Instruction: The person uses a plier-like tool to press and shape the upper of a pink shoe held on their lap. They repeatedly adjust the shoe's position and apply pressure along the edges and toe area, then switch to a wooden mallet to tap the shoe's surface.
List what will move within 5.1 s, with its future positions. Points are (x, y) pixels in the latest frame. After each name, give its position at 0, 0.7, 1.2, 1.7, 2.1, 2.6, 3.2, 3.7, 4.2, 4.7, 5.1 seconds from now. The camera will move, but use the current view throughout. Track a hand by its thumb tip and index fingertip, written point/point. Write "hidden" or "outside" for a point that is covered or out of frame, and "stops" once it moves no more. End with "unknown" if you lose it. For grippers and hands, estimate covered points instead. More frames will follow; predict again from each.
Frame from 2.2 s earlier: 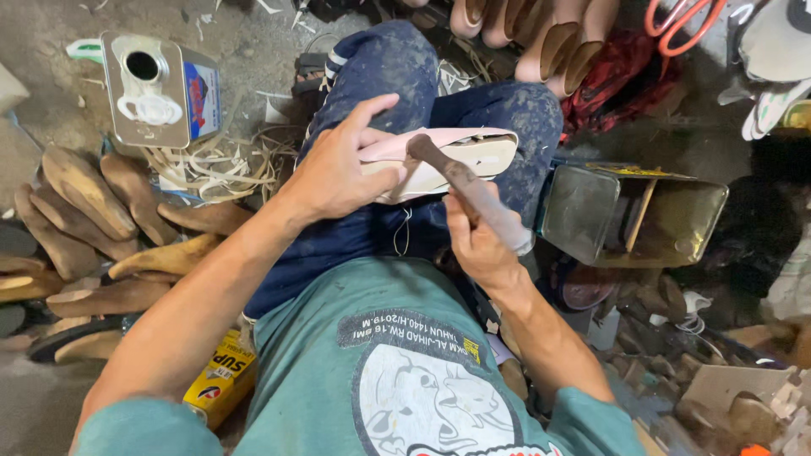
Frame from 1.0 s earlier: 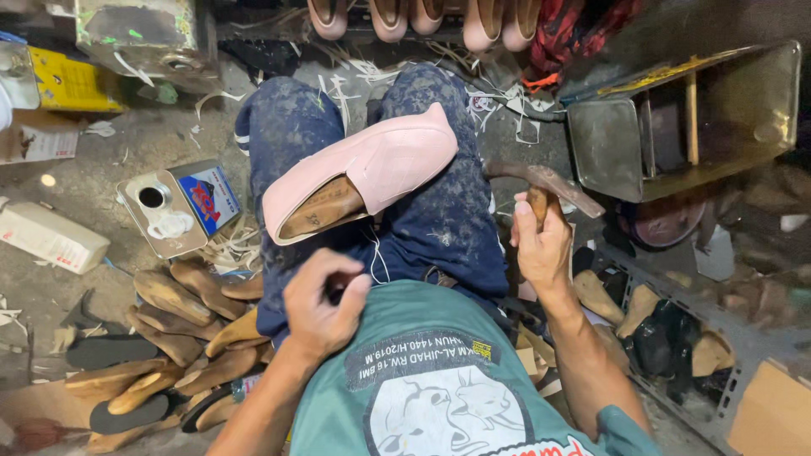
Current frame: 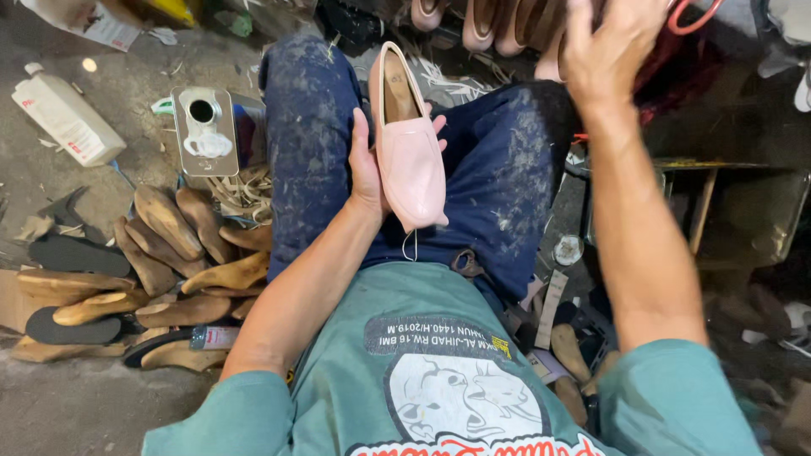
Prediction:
pink shoe on wooden last: (407, 139) (410, 140) (413, 138) (413, 137) (414, 135) (415, 136) (438, 149) (478, 146) (459, 155) (456, 150) (451, 151)
dark metal pincers: (474, 271) (474, 271) (474, 271) (474, 271) (474, 271) (474, 271) (474, 271) (544, 289) (515, 246) (551, 279) (544, 239)
left hand: (354, 113)/(420, 100) (352, 111)/(430, 99) (353, 110)/(430, 97) (353, 107)/(431, 96) (356, 105)/(432, 95) (358, 104)/(432, 95) (400, 172)/(380, 128) (482, 165)/(500, 107) (491, 128)/(465, 116) (462, 178)/(481, 123) (471, 159)/(481, 128)
right hand: (556, 21)/(581, 13) (482, 100)/(485, 84) (482, 100)/(485, 86) (484, 100)/(485, 87) (483, 100)/(483, 85) (482, 99)/(482, 85) (487, 287)/(506, 289) (561, 296)/(511, 273) (504, 256)/(486, 240) (533, 254)/(499, 252) (521, 248)/(511, 217)

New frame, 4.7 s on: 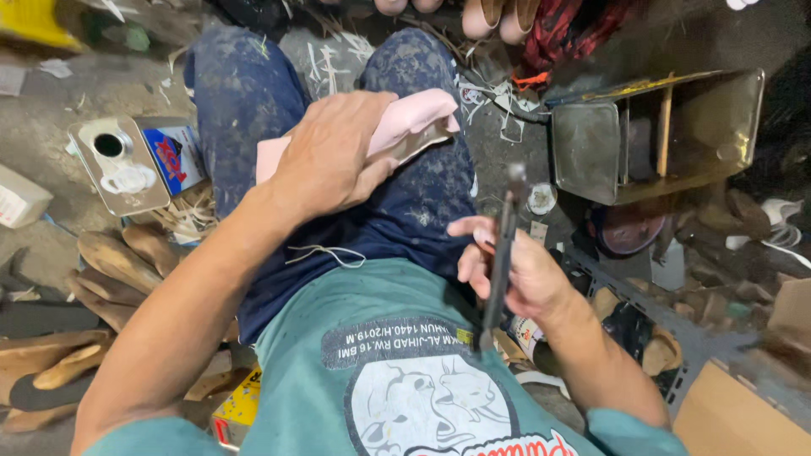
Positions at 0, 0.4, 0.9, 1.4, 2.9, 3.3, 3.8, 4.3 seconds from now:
pink shoe on wooden last: (374, 137) (368, 139) (362, 147) (353, 146) (361, 143) (355, 149) (357, 131) (362, 142)
dark metal pincers: (503, 253) (484, 216) (453, 169) (443, 187) (458, 190) (448, 171) (375, 303) (436, 200)
left hand: (391, 164)/(395, 101) (393, 143)/(398, 106) (400, 154)/(402, 114) (404, 154)/(400, 110) (399, 143)/(394, 114) (400, 146)/(394, 110) (387, 118)/(375, 93) (391, 108)/(382, 79)
right hand: (484, 228)/(451, 232) (468, 226)/(455, 194) (477, 185)/(470, 160) (460, 207)/(463, 215) (464, 207)/(465, 211) (488, 187)/(483, 159) (434, 283)/(427, 262) (448, 210)/(454, 219)

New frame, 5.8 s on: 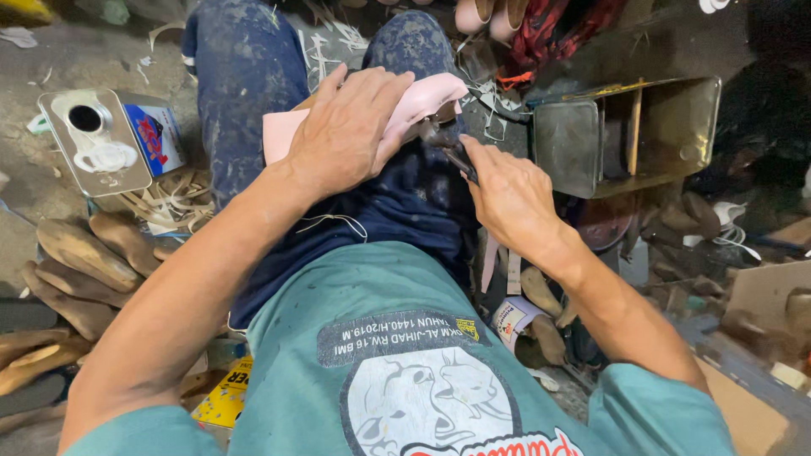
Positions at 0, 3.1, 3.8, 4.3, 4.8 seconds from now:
dark metal pincers: (454, 152) (458, 195) (454, 142) (450, 161) (422, 243)
right hand: (466, 180)/(465, 141) (456, 208)/(467, 220) (462, 156)/(468, 145) (458, 170)/(477, 170) (442, 236)/(447, 220)

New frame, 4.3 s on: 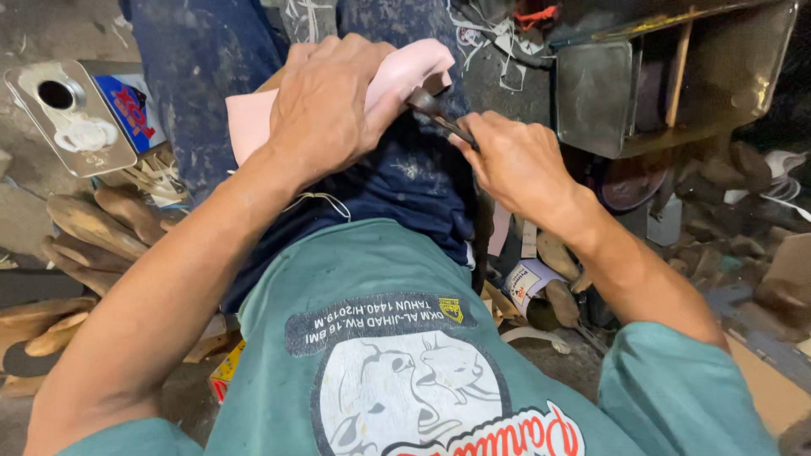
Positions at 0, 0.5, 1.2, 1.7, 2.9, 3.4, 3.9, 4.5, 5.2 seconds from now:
pink shoe on wooden last: (348, 101) (344, 87) (342, 85) (344, 85) (325, 83) (327, 81) (319, 85) (343, 109) (319, 30)
cobbler's hammer with wooden handle: hidden hidden outside (533, 38) (525, 63) (482, 102) (532, 48) (573, 73) (472, 70)
dark metal pincers: (449, 122) (415, 217) (412, 187) stops
left hand: (406, 87)/(396, 58) (413, 69)/(377, 61) (380, 55)/(393, 7) (375, 90)/(392, 12) (404, 92)/(367, 33) (402, 86)/(364, 45) (401, 89)/(374, 39) (338, 144)/(323, 113) (316, 64)/(296, 30)
right hand: (453, 135)/(476, 135) (429, 218)/(438, 196) outside (482, 54)/(473, 57) (500, 85)/(493, 109) (449, 106)/(439, 80) (485, 74)/(492, 81) (545, 88)/(531, 92) (448, 82)/(453, 52)

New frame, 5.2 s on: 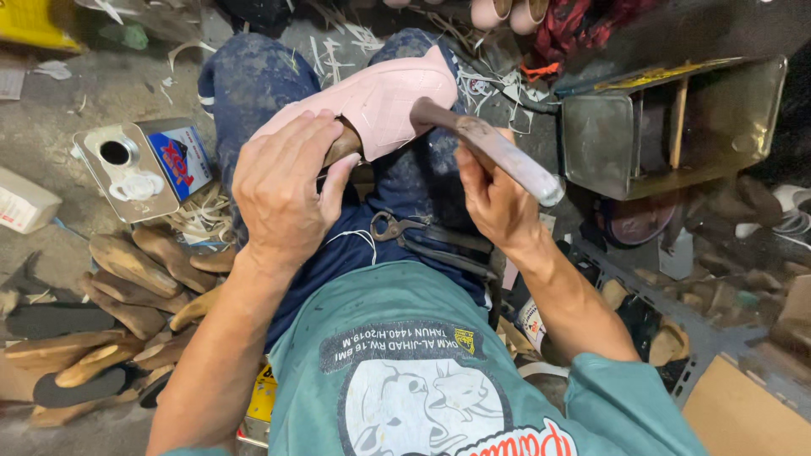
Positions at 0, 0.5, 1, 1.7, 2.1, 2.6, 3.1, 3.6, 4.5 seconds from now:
pink shoe on wooden last: (355, 120) (350, 116) (323, 133) (346, 136) (342, 136) (374, 154) (382, 127) (441, 197) (427, 137)
cobbler's hammer with wooden handle: (484, 146) outside hidden hidden hidden hidden hidden hidden hidden
dark metal pincers: (428, 243) (428, 243) (428, 243) (428, 243) (425, 240) (463, 216) (471, 246) (524, 301) (517, 224)
left hand: (353, 150)/(338, 123) (388, 232)/(378, 234) (268, 142)/(309, 89) (294, 115)/(359, 87) (286, 109)/(346, 78) (394, 139)/(356, 71) (399, 178)/(357, 43) (431, 234)/(455, 157) (429, 180)/(464, 80)
right hand: (464, 156)/(467, 129) outside outside (432, 57)/(429, 36) (446, 244)/(455, 230) (462, 216)/(460, 213) (467, 250)/(444, 246) (525, 324)/(497, 307) (520, 242)/(515, 267)

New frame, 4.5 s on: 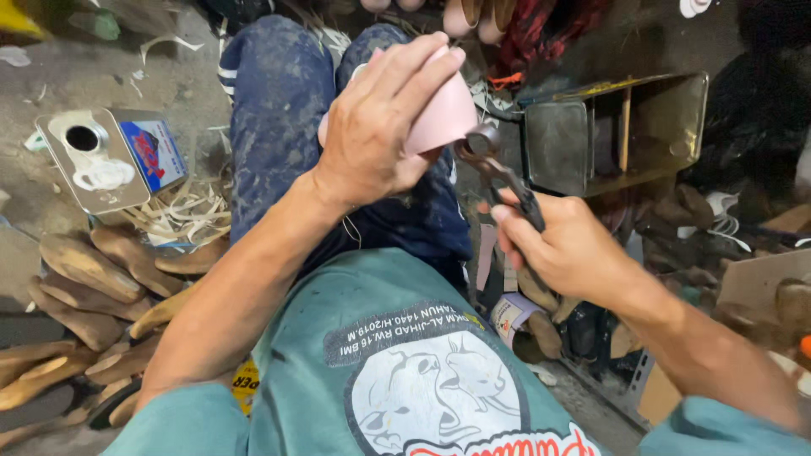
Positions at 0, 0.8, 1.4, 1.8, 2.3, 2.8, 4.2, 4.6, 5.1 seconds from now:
pink shoe on wooden last: (421, 108) (388, 120) (412, 167) (419, 157) (409, 99) (427, 115) (416, 50) (385, 175) (360, 105)
dark metal pincers: (502, 180) (475, 210) (504, 238) (497, 230) (484, 192) (491, 200) (477, 170) (468, 236) (462, 191)
left hand: (419, 154)/(456, 52) (399, 160)/(373, 63) (414, 194)/(417, 133) (402, 168)/(434, 123) (421, 145)/(396, 37) (434, 153)/(416, 50) (401, 111)/outside (388, 193)/(336, 116) (307, 76)/(377, 55)
right hand: (500, 212)/(496, 237) (474, 252)/(436, 217) (502, 274)/(482, 283) (488, 262)/(466, 269) (480, 226)/(456, 199) (484, 232)/(460, 205) (473, 202)/(435, 189) (466, 242)/(451, 240) (458, 195)/(442, 188)

